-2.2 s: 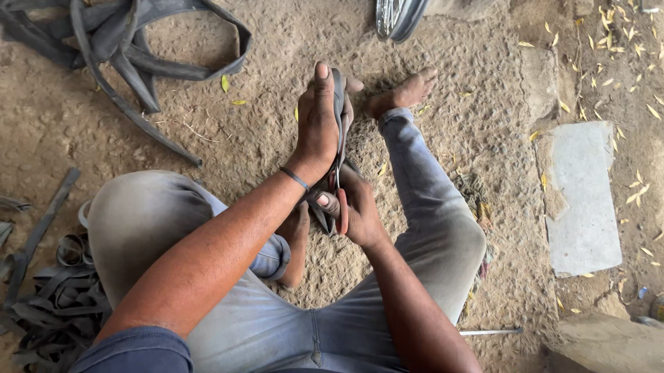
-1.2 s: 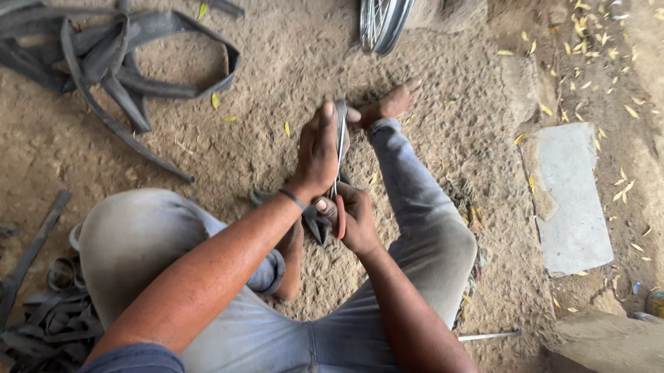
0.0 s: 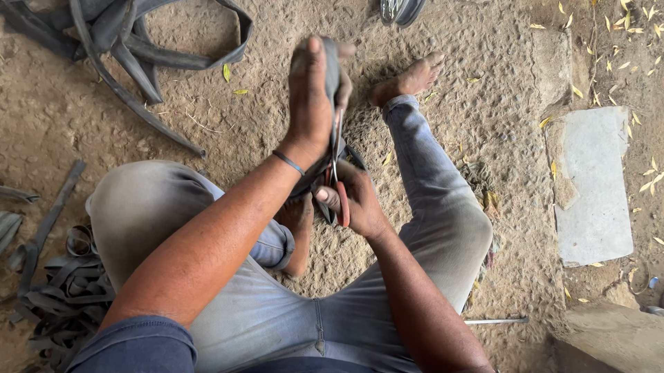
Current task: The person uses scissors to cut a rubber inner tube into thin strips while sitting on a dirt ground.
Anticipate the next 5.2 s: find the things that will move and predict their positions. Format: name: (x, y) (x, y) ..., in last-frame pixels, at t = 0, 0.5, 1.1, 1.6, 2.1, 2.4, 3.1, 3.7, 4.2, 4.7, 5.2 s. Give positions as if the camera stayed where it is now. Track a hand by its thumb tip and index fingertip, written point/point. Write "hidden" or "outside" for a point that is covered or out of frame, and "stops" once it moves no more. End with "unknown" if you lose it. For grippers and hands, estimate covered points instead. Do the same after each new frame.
red-handled scissors: (335, 174) (339, 165) (346, 164) (349, 163) (331, 160) (337, 162) (346, 168) (352, 159) (328, 167) (333, 160) (341, 157)
gray rubber inner tube: (332, 78) (342, 79) (355, 88) (360, 89) (329, 83) (335, 74) (355, 84) (365, 85) (327, 74) (332, 70) (346, 81)
left hand: (311, 41)/(352, 49) (324, 53)/(359, 66) (340, 70)/(372, 78) (353, 81)/(379, 82) (313, 39)/(347, 48) (320, 47)/(357, 69) (340, 64)/(370, 82) (351, 73)/(381, 82) (318, 44)/(347, 52) (309, 42)/(353, 58) (323, 66)/(364, 76)
right hand: (316, 194)/(322, 185) (317, 184)/(329, 183) (326, 184)/(325, 178) (334, 176)/(335, 177) (310, 188)/(326, 189) (319, 187)/(333, 188) (327, 180)/(327, 176) (329, 178)/(331, 173) (310, 189)/(321, 188) (314, 182)/(322, 180) (319, 182)/(321, 179)

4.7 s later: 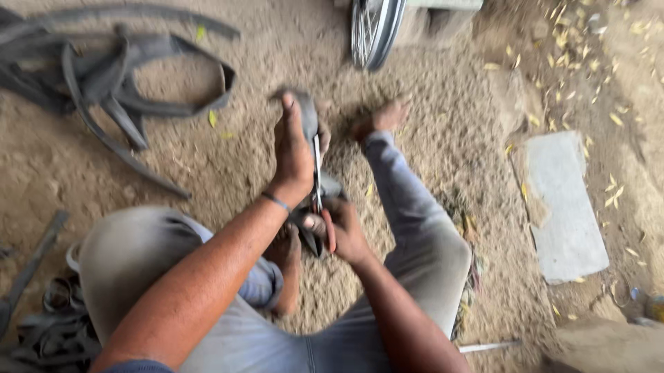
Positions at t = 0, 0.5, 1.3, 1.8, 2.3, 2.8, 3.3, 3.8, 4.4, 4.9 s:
red-handled scissors: (319, 197) (326, 193) (328, 204) (306, 207) (317, 202) (324, 202) (316, 204) (312, 209) (323, 206) (328, 200)
gray rubber inner tube: (309, 119) (322, 127) (331, 142) (297, 125) (314, 129) (324, 138) (320, 127) (299, 128) (317, 130) (328, 129)
left hand: (286, 98)/(327, 107) (300, 117)/(339, 120) (318, 125)/(343, 126) (291, 100)/(318, 104) (295, 111)/(332, 127) (307, 122)/(338, 135) (311, 118)/(337, 128) (275, 103)/(317, 118) (297, 113)/(332, 125) (311, 117)/(341, 130)
right hand: (302, 218)/(310, 216) (307, 218)/(309, 215) (311, 213)/(312, 207) (295, 228)/(308, 231) (303, 227)/(318, 230) (310, 226)/(308, 212) (299, 220)/(314, 228) (294, 235)/(314, 229) (305, 223)/(313, 221) (307, 226)/(312, 216)

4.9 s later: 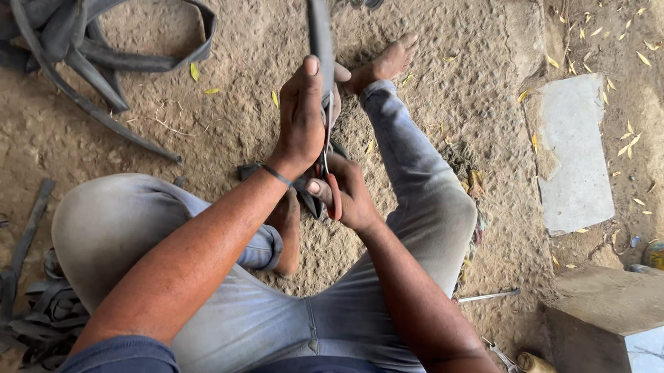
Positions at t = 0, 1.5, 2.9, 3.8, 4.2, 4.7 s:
red-handled scissors: (326, 164) (320, 170) (312, 170) (319, 165) (323, 166) (328, 160)
gray rubber inner tube: (326, 81) (303, 79) (297, 84) (318, 87) (330, 96) (338, 96)
left hand: (305, 67)/(340, 83) (281, 60)/(324, 77) (269, 55)/(314, 64) (300, 66)/(327, 93) (310, 74)/(337, 99) (331, 76)/(345, 97)
right hand: (304, 192)/(309, 181) (299, 192)/(317, 186) (288, 197)/(308, 192) (302, 186)/(308, 172) (305, 188)/(308, 176) (313, 179)/(320, 177)

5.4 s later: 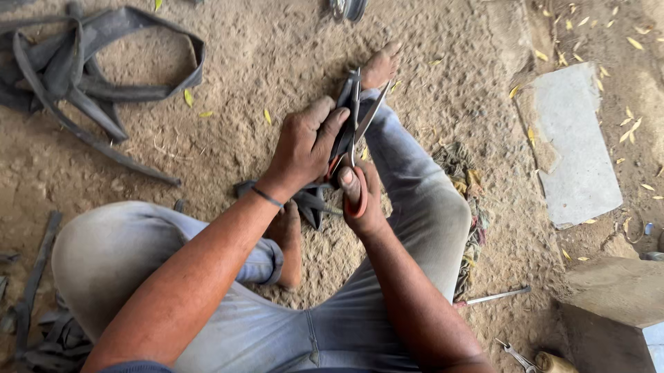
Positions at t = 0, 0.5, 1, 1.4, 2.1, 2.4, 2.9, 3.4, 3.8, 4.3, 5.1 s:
red-handled scissors: (351, 150) (356, 146) (354, 145) (458, 125) (435, 135) (442, 146) (416, 152) (399, 108) (452, 93) (388, 128) (407, 131)
gray rubber inner tube: (345, 114) (349, 133) (341, 141) (330, 161) (289, 180) (294, 173) (283, 178) (249, 138) (174, 100) (269, 127) (291, 149)
left hand: (342, 113)/(333, 125) (350, 123)/(344, 126) (343, 131)/(328, 138) (337, 150)/(323, 151) (336, 221)/(332, 210) (312, 225)/(335, 201) (324, 219)/(327, 210) (267, 103)/(262, 71) (252, 80)/(247, 54) (265, 95)/(260, 76) (283, 170)/(281, 164)
right hand: (343, 179)/(327, 181) (352, 162)/(341, 168) (353, 164)/(345, 161) (461, 126)/(419, 134) (432, 135)/(402, 145) (440, 147)/(415, 154) (410, 158)/(402, 155) (391, 111)/(379, 127) (424, 106)/(407, 108) (363, 139)/(359, 139) (393, 136)/(382, 143)

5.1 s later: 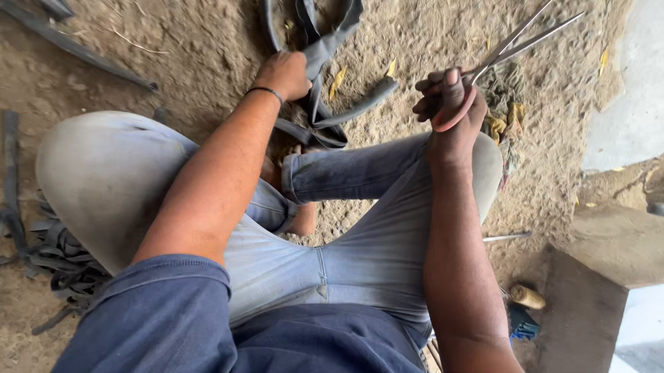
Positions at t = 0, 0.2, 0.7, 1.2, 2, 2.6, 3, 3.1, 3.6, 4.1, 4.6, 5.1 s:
red-handled scissors: (479, 70) (480, 72) (404, 88) (421, 87) (433, 98) (447, 93) (433, 82) (420, 72) (345, 126) (359, 119) stops
gray rubber inner tube: (316, 57) (307, 68) (352, 60) (363, 67) (368, 73) (386, 111) (382, 69) (365, 39) outside (346, 18) (342, 18) (352, 28)
left hand: (303, 83)/(302, 74) (327, 112)/(325, 110) (355, 110)/(356, 103) (378, 123)/(376, 110) (366, 75)/(378, 77) (383, 91)/(388, 93) (370, 82)/(379, 58) (353, 54)/(362, 22) (319, 30)/outside (335, 62)/outside (336, 67)/outside (342, 84)/outside
right hand: (460, 76)/(439, 80) (460, 74)/(439, 80) (377, 123)/(386, 90) (385, 106)/(388, 100) (400, 102)/(401, 95) (409, 93)/(414, 93) (390, 93)/(392, 98) (390, 93)/(383, 106) (335, 154)/(340, 149) (339, 143)/(361, 146) (340, 142)/(360, 148) (336, 137)/(361, 144)

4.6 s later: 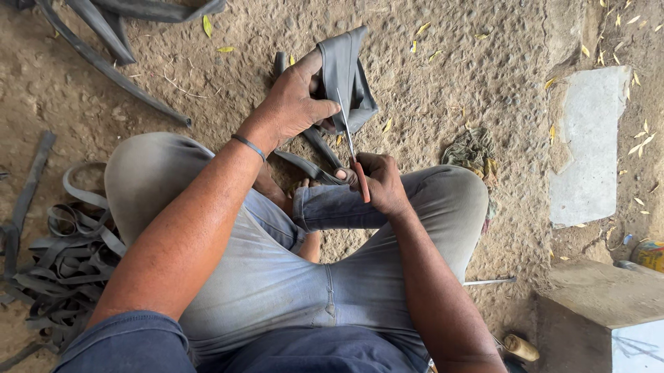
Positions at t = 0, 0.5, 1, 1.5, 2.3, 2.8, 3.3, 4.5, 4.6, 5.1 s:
gray rubber inner tube: (340, 75) (347, 83) (346, 84) (356, 93) (349, 87) (350, 88) (351, 97) (348, 93) (350, 95) (355, 95)
left hand: (335, 110)/(343, 55) (339, 124)/(343, 62) (340, 128)/(347, 69) (344, 135)/(353, 78) (344, 126)/(346, 78) (344, 121)/(345, 74) (344, 134)/(340, 85) (342, 126)/(343, 80) (341, 129)/(342, 86) (346, 131)/(351, 84)
right hand: (337, 172)/(353, 180) (333, 169)/(353, 176) (336, 168)/(357, 175) (334, 170)/(358, 174) (335, 162)/(356, 173) (340, 162)/(364, 147) (334, 172)/(345, 159) (336, 168)/(346, 161) (335, 170)/(345, 160) (335, 166)/(343, 147)

